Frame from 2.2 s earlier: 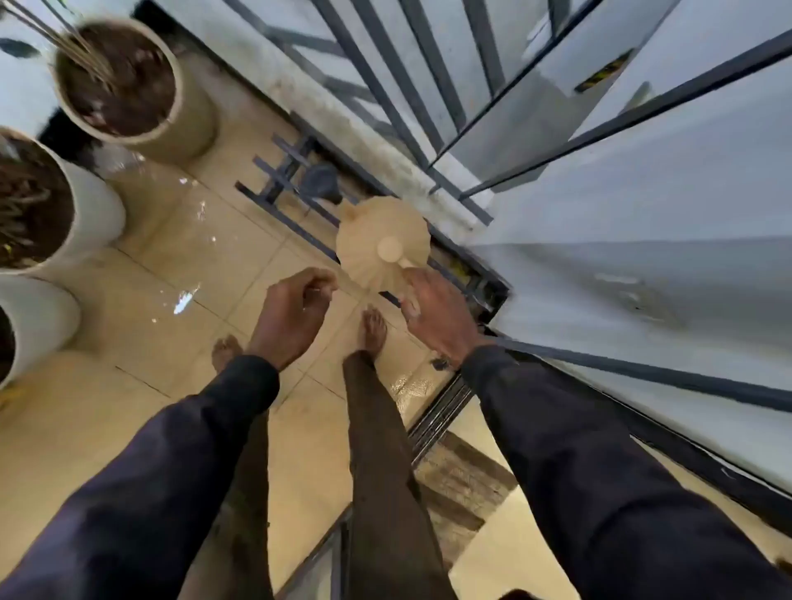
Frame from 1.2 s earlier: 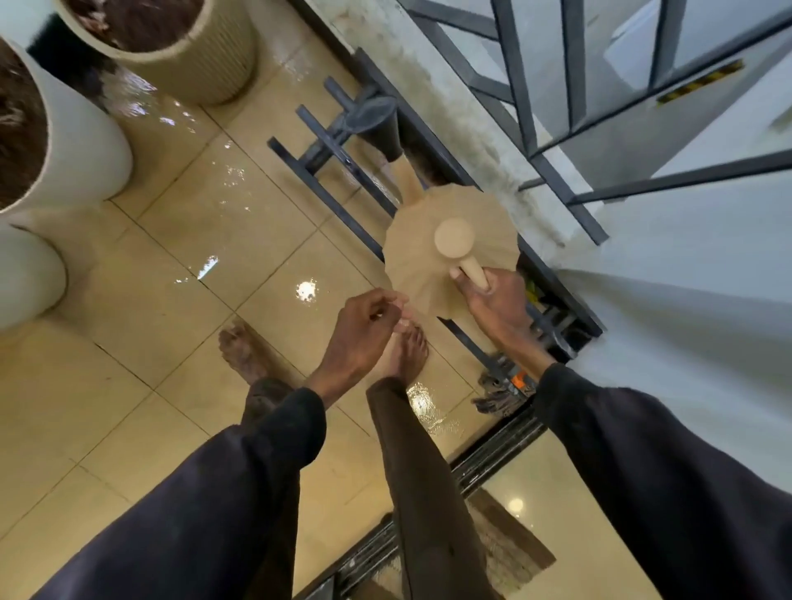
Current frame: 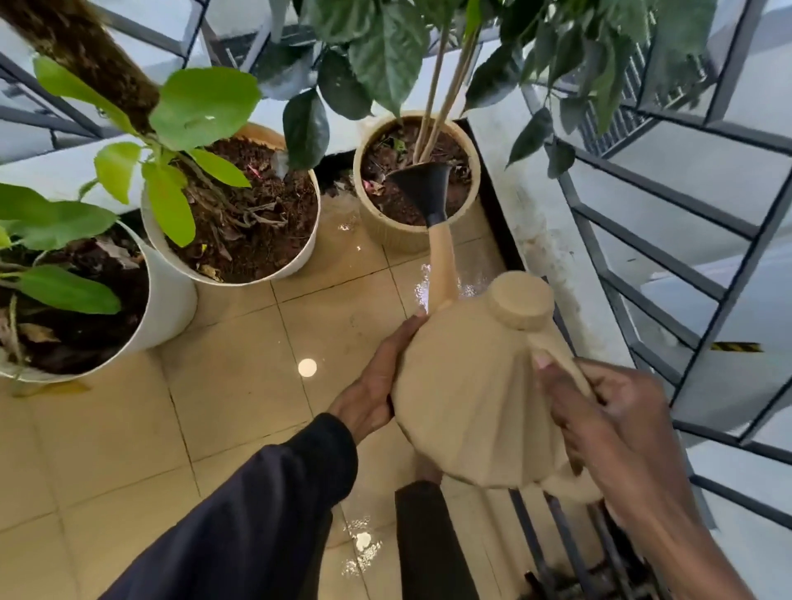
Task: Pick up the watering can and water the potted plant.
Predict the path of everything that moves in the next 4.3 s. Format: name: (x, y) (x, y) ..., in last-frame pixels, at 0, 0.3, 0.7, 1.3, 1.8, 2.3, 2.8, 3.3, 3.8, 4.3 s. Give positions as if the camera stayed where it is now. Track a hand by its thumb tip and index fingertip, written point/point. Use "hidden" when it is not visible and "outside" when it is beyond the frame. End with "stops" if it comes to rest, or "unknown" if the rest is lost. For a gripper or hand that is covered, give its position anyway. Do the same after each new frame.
beige watering can with black nozzle: (485, 386) (519, 353) (541, 325) (539, 320) (525, 316) (503, 316) (487, 308) (483, 312) (477, 324) (420, 363)
left hand: (428, 315)/(449, 335) (450, 293)/(470, 313) (474, 285)/(494, 305) (471, 286)/(497, 306) (461, 279)/(474, 300) (450, 262)/(460, 285) (433, 246)/(440, 273) (432, 249)/(434, 273) (425, 261)/(422, 279) (350, 308)/(367, 316)
right hand: (537, 356)/(553, 422) (568, 280)/(587, 335) (580, 238)/(596, 284) (574, 226)/(597, 268) (570, 224)/(591, 267) (569, 249)/(590, 299) (567, 252)/(572, 324) (564, 268)/(572, 341) (570, 286)/(569, 360) (489, 313)/(511, 374)

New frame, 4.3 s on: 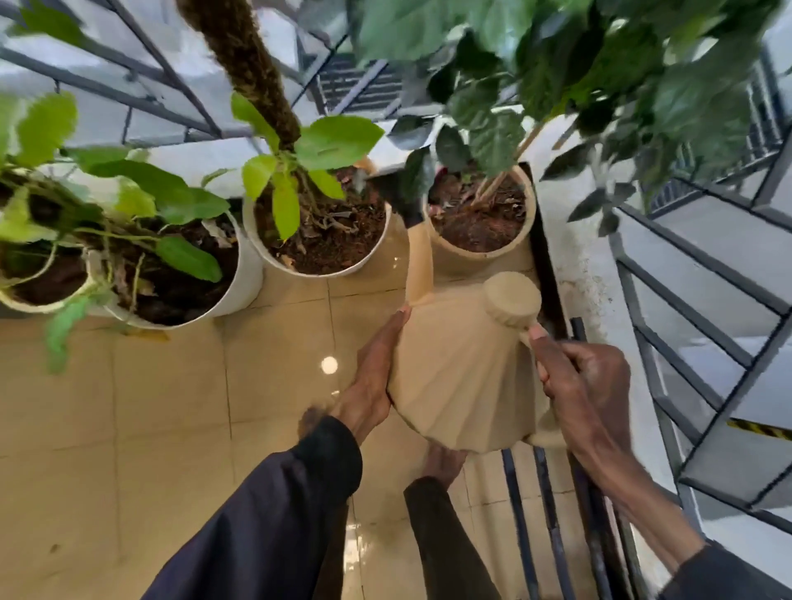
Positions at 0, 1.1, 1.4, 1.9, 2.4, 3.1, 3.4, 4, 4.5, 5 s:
beige watering can with black nozzle: (467, 365) (391, 382) (392, 382) (387, 379) (371, 367) (339, 359) (323, 350) (287, 352) (234, 405) (202, 416)
left hand: (414, 311)/(422, 321) (337, 343)/(356, 360) (340, 341)/(361, 361) (335, 337)/(354, 355) (319, 319)/(342, 337) (289, 311)/(310, 323) (272, 305)/(290, 313) (236, 311)/(259, 318) (177, 369)/(220, 371) (161, 390)/(198, 404)
right hand: (535, 332)/(543, 386) (401, 304)/(443, 350) (402, 304)/(445, 349) (400, 304)/(442, 352) (390, 308)/(422, 359) (375, 316)/(398, 364) (364, 316)/(375, 360) (325, 315)/(346, 358) (219, 353)/(271, 389) (172, 342)/(224, 386)

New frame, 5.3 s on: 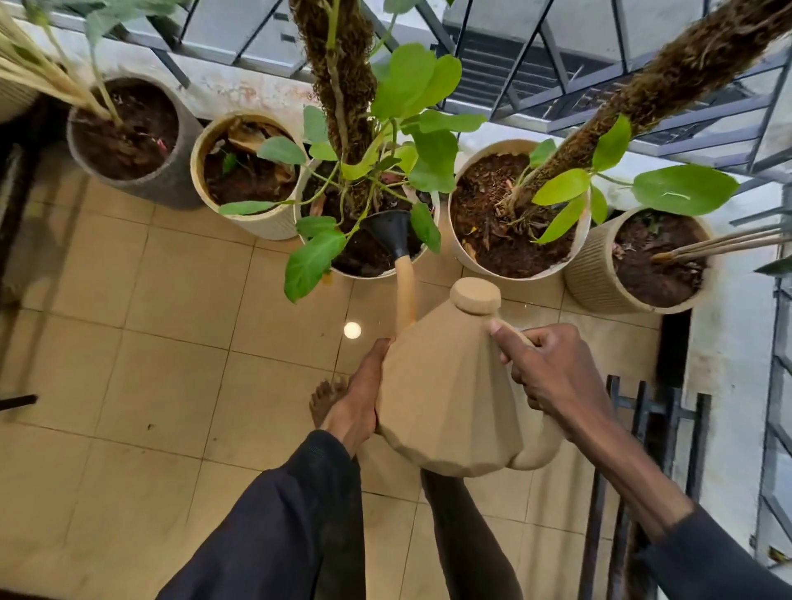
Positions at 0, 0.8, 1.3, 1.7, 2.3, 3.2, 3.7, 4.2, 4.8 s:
beige watering can with black nozzle: (453, 385) (446, 384) (445, 383) (442, 385) (438, 382) (252, 364) (162, 298) (196, 261) (186, 259)
left hand: (396, 340)/(413, 361) (387, 338)/(404, 360) (385, 334)/(403, 358) (379, 340)/(393, 356) (378, 343)/(378, 341) (202, 324)/(210, 318) (122, 259)/(144, 270) (164, 227)/(197, 247) (161, 229)/(193, 256)
right hand: (492, 318)/(507, 368) (484, 316)/(495, 365) (488, 322)/(502, 371) (491, 341)/(503, 387) (510, 360)/(513, 402) (293, 328)/(328, 372) (162, 228)/(232, 289) (200, 178)/(217, 228) (194, 181)/(200, 227)

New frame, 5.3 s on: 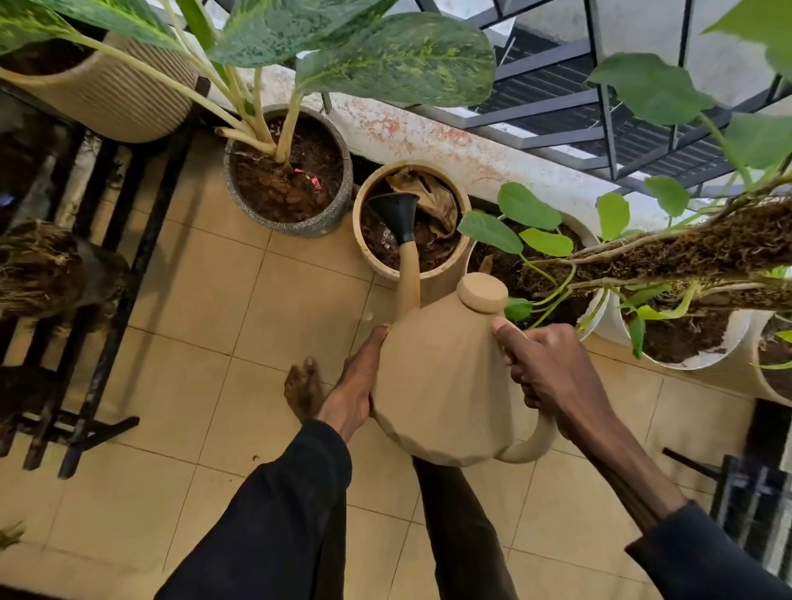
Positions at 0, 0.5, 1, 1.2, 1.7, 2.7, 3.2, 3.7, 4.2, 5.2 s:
beige watering can with black nozzle: (448, 376) (443, 374) (438, 366) (435, 362) (415, 349) (292, 329) (314, 311) (328, 298) (328, 296) (312, 285)
left hand: (393, 324)/(406, 344) (387, 320)/(395, 335) (384, 316)/(385, 323) (379, 314)/(380, 319) (369, 294)/(366, 298) (246, 291)/(268, 305) (256, 273)/(289, 298) (271, 268)/(298, 294) (268, 268)/(292, 289) (249, 257)/(270, 269)
right hand: (496, 315)/(505, 367) (498, 327)/(510, 375) (498, 332)/(511, 380) (495, 330)/(508, 380) (481, 332)/(484, 380) (320, 271)/(334, 321) (317, 232)/(350, 284) (329, 215)/(360, 264) (331, 215)/(364, 266) (339, 223)/(363, 275)

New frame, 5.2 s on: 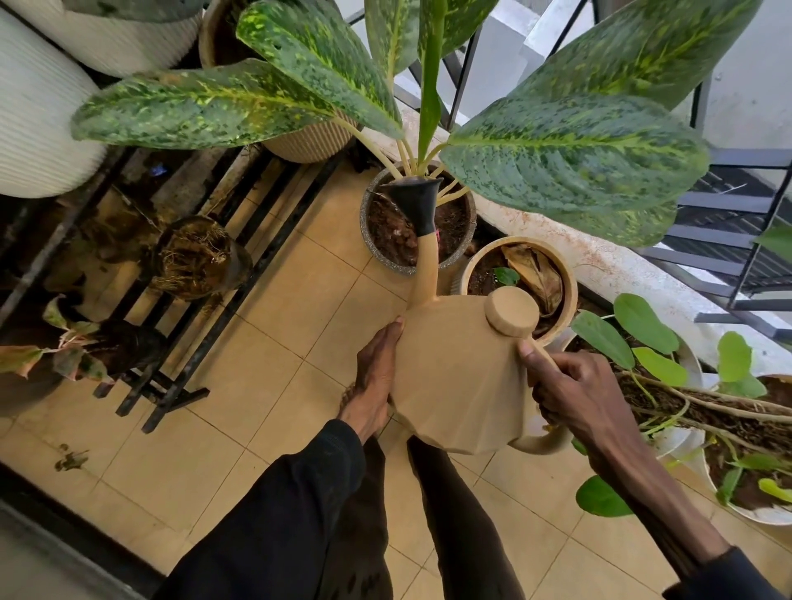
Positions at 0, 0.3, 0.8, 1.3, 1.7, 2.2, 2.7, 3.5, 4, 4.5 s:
beige watering can with black nozzle: (463, 371) (468, 370) (502, 406) (331, 339) (37, 135) (13, 81) (45, 54) outside outside outside
left hand: (402, 321)/(409, 330) (398, 316)/(406, 320) (393, 310)/(404, 309) (149, 186)/(187, 172) outside/(71, 126) outside/(80, 110) outside/(117, 106) outside/(72, 73) outside/(21, 43) outside
right hand: (524, 343)/(524, 387) (538, 346)/(541, 392) (638, 353)/(662, 459) (518, 262)/(518, 376) outside/(98, 97) outside outside outside outside unknown

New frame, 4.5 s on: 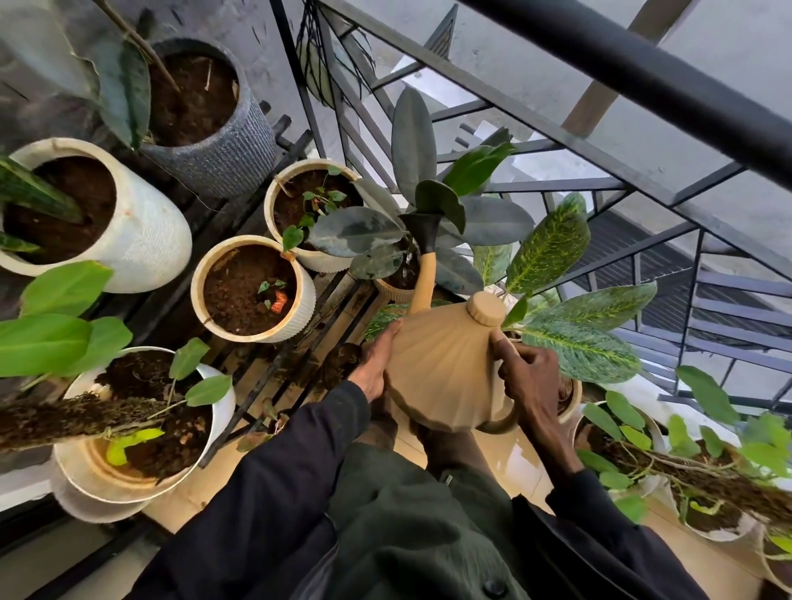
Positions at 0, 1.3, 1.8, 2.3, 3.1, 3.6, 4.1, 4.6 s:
beige watering can with black nozzle: (445, 364) (417, 322) (357, 281) (345, 266) (346, 261) (343, 265) (343, 263) (336, 252)
left hand: (404, 317)/(407, 336) (358, 292)/(368, 303) (297, 265)/(308, 271) (282, 250)/(296, 264) (282, 249)/(298, 260) (280, 249)/(293, 260) (285, 244)/(299, 254) (280, 232)/(292, 240)
right hand: (500, 329)/(492, 364) (460, 276)/(472, 311) (360, 204)/(402, 242) (337, 189)/(376, 217) (339, 183)/(372, 214) (345, 193)/(374, 223) (362, 199)/(386, 242) (366, 190)/(376, 219)

